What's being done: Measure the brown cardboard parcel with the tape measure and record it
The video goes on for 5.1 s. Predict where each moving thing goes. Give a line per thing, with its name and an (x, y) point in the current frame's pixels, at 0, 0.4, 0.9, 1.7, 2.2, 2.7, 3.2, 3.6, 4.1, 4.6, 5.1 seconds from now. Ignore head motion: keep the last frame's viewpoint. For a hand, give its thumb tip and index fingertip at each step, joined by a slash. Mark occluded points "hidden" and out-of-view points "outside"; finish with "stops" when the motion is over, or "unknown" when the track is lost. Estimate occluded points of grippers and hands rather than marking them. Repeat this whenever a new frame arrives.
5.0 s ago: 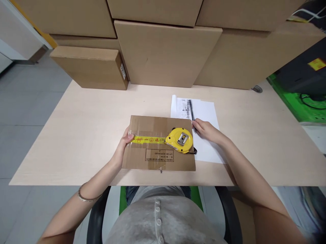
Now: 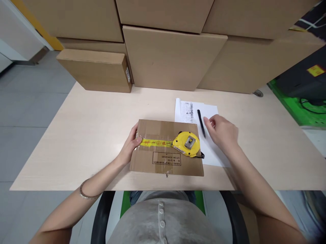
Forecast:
brown SF Express parcel: (167, 147) (167, 147) (167, 147) (167, 147) (167, 147) (167, 147) (166, 150) (173, 143) stops
yellow tape measure: (187, 144) (185, 147) (143, 138) (219, 146) (205, 148) (190, 124) (232, 144) (240, 163) (150, 131) (205, 130) (234, 132)
left hand: (142, 136)/(142, 119) (139, 137)/(149, 128) (123, 124)/(144, 125) (139, 138)/(148, 129) (139, 138)/(147, 128) (126, 125)/(139, 116) (119, 125)/(143, 118) (134, 147)/(136, 125) (115, 131)/(140, 128) (134, 140)/(141, 130) (133, 139)/(140, 131)
right hand: (205, 120)/(206, 125) (177, 155)/(182, 135) (140, 145)/(129, 133) (215, 153)/(214, 139) (198, 156)/(197, 145) (181, 129)/(185, 121) (225, 140)/(227, 143) (235, 163)/(238, 158) (142, 143)/(142, 126) (195, 140)/(192, 129) (223, 140)/(224, 128)

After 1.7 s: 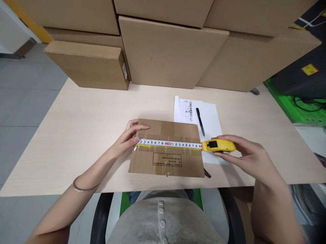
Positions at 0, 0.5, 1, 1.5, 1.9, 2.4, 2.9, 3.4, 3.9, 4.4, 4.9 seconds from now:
brown SF Express parcel: (167, 148) (167, 148) (167, 148) (167, 151) (174, 143) (174, 142) (174, 142) (174, 142) (174, 142) (172, 159) (174, 147)
yellow tape measure: (220, 145) (207, 148) (191, 123) (234, 143) (241, 162) (151, 132) (208, 130) (236, 131) (161, 148) (227, 130) (193, 98)
left hand: (138, 138)/(147, 129) (138, 138)/(147, 128) (124, 125)/(137, 114) (118, 126)/(143, 118) (134, 148)/(136, 125) (114, 132)/(140, 128) (134, 141)/(141, 130) (133, 140)/(140, 131) (121, 145)/(141, 134) (138, 182)/(143, 151) (166, 202)/(171, 173)
right hand: (215, 152)/(215, 138) (199, 156)/(198, 145) (183, 129)/(187, 121) (227, 140)/(228, 143) (237, 162)/(239, 158) (143, 145)/(143, 126) (198, 141)/(194, 128) (225, 139)/(226, 127) (161, 156)/(159, 142) (226, 120)/(224, 126) (192, 88)/(188, 96)

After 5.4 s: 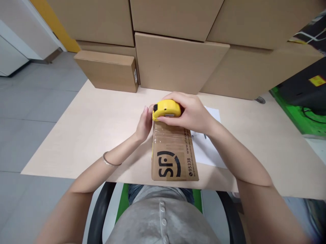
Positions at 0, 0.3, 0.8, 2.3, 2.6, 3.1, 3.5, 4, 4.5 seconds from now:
brown SF Express parcel: (173, 144) (173, 144) (173, 144) (163, 142) (179, 150) (169, 144) stops
yellow tape measure: (168, 109) (179, 109) (205, 113) (207, 119) (186, 137) (173, 157) (169, 147) stops
black pen: (205, 135) (205, 135) (205, 135) (205, 135) (205, 135) (205, 135) (207, 122) (227, 128) (225, 131)
left hand: (144, 103)/(162, 108) (156, 110)/(161, 111) (159, 113)/(163, 111) (122, 132)/(136, 120) (150, 142)/(153, 128) (146, 140)/(149, 128) (143, 140)/(146, 130) (141, 137)/(143, 127) (141, 118)/(145, 108)
right hand: (159, 119)/(160, 108) (171, 118)/(171, 108) (196, 122)/(199, 113) (206, 113)/(206, 118) (180, 135)/(183, 130) (170, 146)/(174, 148) (209, 122)/(216, 130) (203, 128)/(206, 132) (196, 134)/(204, 135)

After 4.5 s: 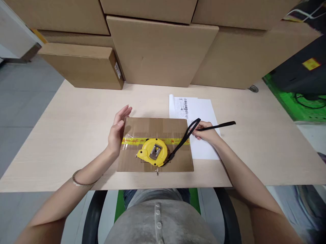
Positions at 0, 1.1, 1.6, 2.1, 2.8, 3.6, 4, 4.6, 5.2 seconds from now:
yellow tape measure: (154, 152) (154, 152) (154, 152) (154, 152) (154, 152) (154, 152) (154, 152) (151, 155) (137, 141)
black pen: (215, 127) (215, 126) (216, 127) (216, 126) (217, 126) (217, 123) (194, 120) (187, 113) (187, 113)
left hand: (122, 121)/(128, 108) (130, 121)/(137, 121) (129, 121)/(136, 122) (130, 121)/(137, 122) (130, 121)/(138, 121) (130, 121)/(138, 121) (129, 124)/(132, 112) (123, 127)/(136, 117) (120, 128)/(134, 127)
right hand: (187, 131)/(195, 132) (188, 132)/(196, 133) (189, 132)/(197, 133) (189, 132)/(198, 133) (190, 130)/(198, 134) (189, 129)/(198, 133) (192, 128)/(200, 137) (139, 167)/(145, 142) (132, 145)/(121, 136)

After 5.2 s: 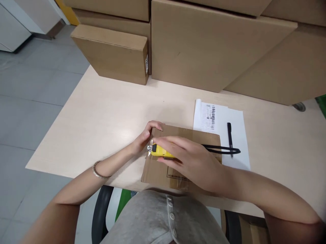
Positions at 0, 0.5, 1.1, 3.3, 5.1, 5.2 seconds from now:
brown SF Express parcel: (182, 159) (182, 159) (182, 159) (182, 159) (188, 147) (188, 149)
yellow tape measure: (164, 150) (246, 165) (252, 173) (156, 139) (228, 145) (287, 134)
left hand: (148, 133)/(160, 132) (153, 151)/(161, 130) (154, 150)/(161, 130) (138, 127)/(160, 120) (143, 160)/(156, 133) (146, 164)/(155, 141)
right hand: (160, 156)/(151, 143) (242, 171)/(241, 154) (241, 175)/(242, 163) (156, 149)/(146, 140) (220, 153)/(221, 136) (262, 137)/(265, 130)

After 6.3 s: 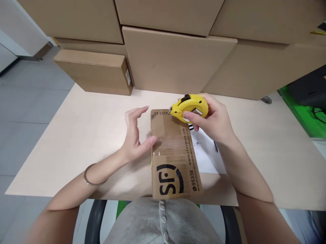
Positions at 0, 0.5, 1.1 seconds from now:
yellow tape measure: (190, 108) (172, 117) (211, 123)
left hand: (156, 143)/(152, 113) (161, 129)/(164, 114) (159, 120)/(163, 115)
right hand: (179, 113)/(182, 103) (168, 123)/(157, 111) (204, 131)/(202, 115)

